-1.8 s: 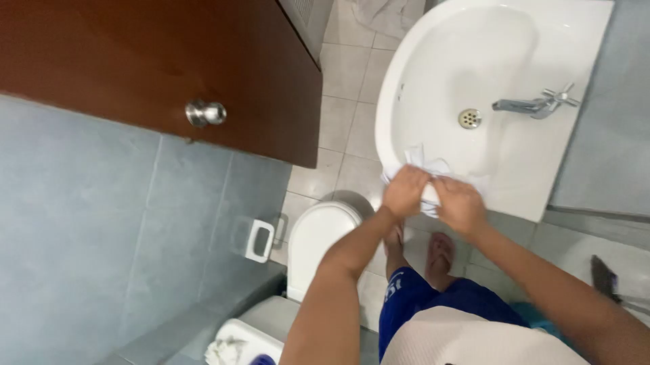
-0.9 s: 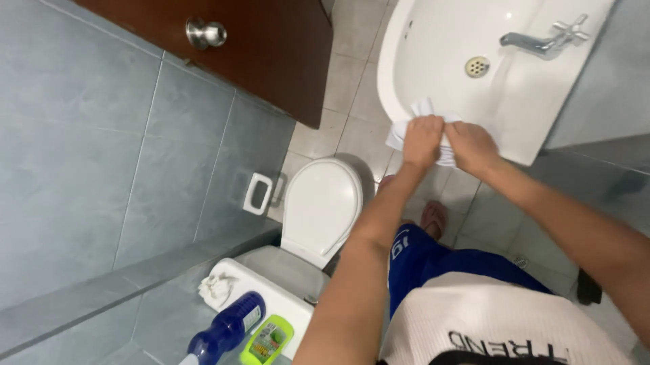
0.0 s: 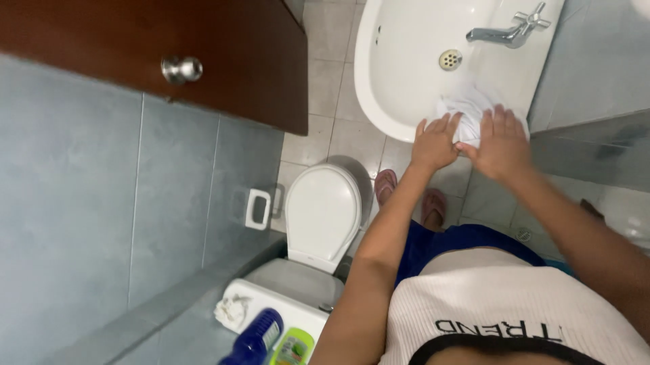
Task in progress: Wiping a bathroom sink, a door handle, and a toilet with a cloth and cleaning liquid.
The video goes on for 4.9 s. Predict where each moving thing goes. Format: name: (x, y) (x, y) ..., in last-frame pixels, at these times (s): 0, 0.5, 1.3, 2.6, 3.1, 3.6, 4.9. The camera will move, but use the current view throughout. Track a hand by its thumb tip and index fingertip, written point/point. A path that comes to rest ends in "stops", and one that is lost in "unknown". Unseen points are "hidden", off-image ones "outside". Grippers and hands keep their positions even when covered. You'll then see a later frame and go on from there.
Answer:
pale lavender-white cloth: (471, 114) (466, 83) (263, 84) (218, 142) (204, 140) (197, 204) (196, 257)
off-white rag: (233, 309) (233, 309) (233, 309) (233, 309) (233, 309) (233, 309) (225, 291)
left hand: (460, 143)/(457, 112) (451, 142)/(447, 101) (259, 99)/(240, 91) (192, 114)/(179, 99) (157, 142)/(145, 128) (190, 223)/(157, 229) (244, 278)/(238, 281)
right hand: (456, 148)/(480, 112) (459, 130)/(481, 91) (251, 67)/(244, 50) (215, 121)/(168, 97) (236, 160)/(232, 144) (162, 196)/(157, 194) (177, 264)/(182, 255)

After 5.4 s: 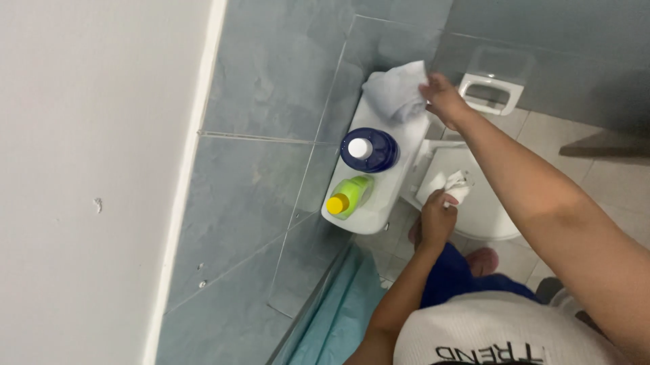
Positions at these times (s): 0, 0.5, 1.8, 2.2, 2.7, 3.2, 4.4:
pale lavender-white cloth: (397, 91) (397, 111) stops
off-white rag: (451, 188) (577, 129) outside outside outside outside outside
brown wooden door with metal knob: (609, 146) (609, 146) (609, 146) (609, 146) outside outside outside
left hand: (452, 206)/(453, 202) (547, 113)/(533, 78) outside outside outside outside outside
right hand: (419, 88)/(422, 81) (595, 122)/(572, 105) outside outside outside outside outside

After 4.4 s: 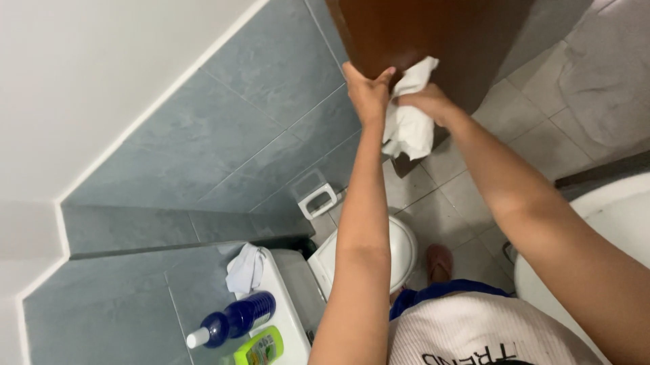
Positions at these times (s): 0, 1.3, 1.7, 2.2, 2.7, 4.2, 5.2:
off-white rag: (411, 112) (420, 90) (417, 123) (418, 87) (418, 113) (436, 90) (401, 57)
brown wooden door with metal knob: (437, 51) (439, 82) (439, 84) (449, 92) (443, 81) (428, 107) (442, 77)
left hand: (391, 67)/(357, 64) (398, 74)/(365, 69) (397, 73)/(360, 63) (397, 77)/(361, 68) (393, 77)/(358, 67) (397, 81)/(371, 77) (384, 77)/(367, 75)
right hand: (398, 105)/(407, 98) (404, 114)/(422, 84) (412, 90)/(397, 97) (396, 112)/(407, 90) (397, 105)/(398, 100) (417, 92)/(420, 89) (371, 76)/(377, 68)

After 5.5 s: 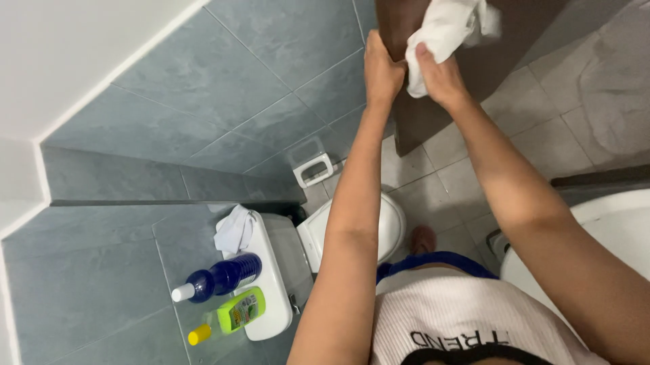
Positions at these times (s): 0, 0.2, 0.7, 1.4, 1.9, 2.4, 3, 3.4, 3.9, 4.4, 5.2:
off-white rag: (445, 32) (443, 35) (441, 37) (456, 24) outside outside (456, 32) (435, 56) (414, 127) (424, 126) (403, 131)
brown wooden door with metal knob: (472, 56) (452, 73) (450, 62) (475, 1) outside outside (461, 6) (463, 36) (455, 45) (450, 54) (463, 93)
left hand: (402, 45)/(389, 30) (409, 56)/(387, 32) (401, 55)/(382, 28) (394, 62)/(382, 40) (402, 63)/(381, 37) (398, 66)/(385, 43) (391, 63)/(377, 41) (387, 57)/(380, 33) (423, 72)/(366, 50) (427, 133)/(407, 105) (387, 123)/(376, 103)
right hand: (420, 45)/(416, 36) (435, 16)/(425, 23) outside/(443, 10) (429, 24)/(433, 18) outside outside outside/(459, 10) (420, 55)/(419, 52) (410, 96)/(416, 95) (438, 124)/(412, 121) (465, 122)/(475, 111)

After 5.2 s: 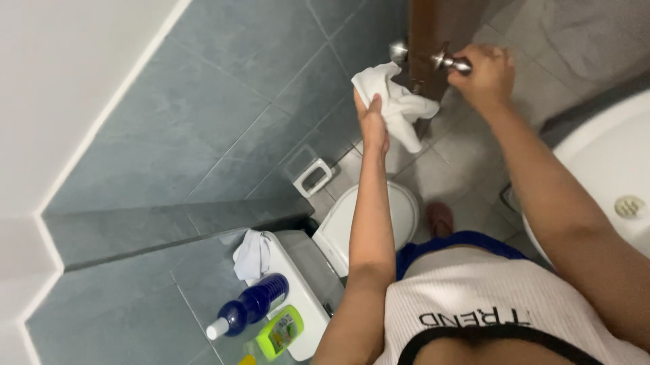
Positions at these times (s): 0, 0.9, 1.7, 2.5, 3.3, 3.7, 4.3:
off-white rag: (394, 101) outside outside (624, 85) (433, 118) (355, 135) (415, 87)
brown wooden door with metal knob: (442, 46) outside outside (581, 21) (451, 54) (420, 79) (393, 101)
left hand: (376, 98)/(360, 83) (646, 72)/outside outside/(638, 41) (630, 72)/(606, 75) (431, 102)/(429, 105) (365, 128)/(361, 130) (401, 99)/(411, 94)
right hand: (451, 75)/(458, 61) outside outside outside (441, 52)/(498, 8) unknown

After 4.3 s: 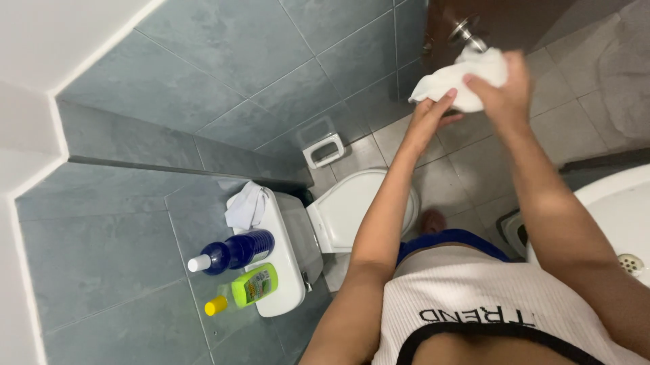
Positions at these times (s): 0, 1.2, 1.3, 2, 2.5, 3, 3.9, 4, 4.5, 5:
pale lavender-white cloth: (246, 207) (246, 207) (246, 207) (246, 207) (246, 207) (246, 207) (246, 207) (246, 207) (246, 202) (310, 205)
off-white rag: (462, 81) (417, 102) (414, 103) (304, 198) (303, 188) (303, 208) (299, 202) (312, 189) (277, 184) (225, 187)
left hand: (443, 90)/(453, 89) (379, 162)/(378, 153) (377, 167)/(371, 154) (296, 197)/(300, 195) (305, 204)/(294, 202) (290, 210)/(289, 212) (278, 201)/(275, 189) (282, 199)/(276, 192) (272, 190)/(248, 187) (294, 203)/(292, 202)

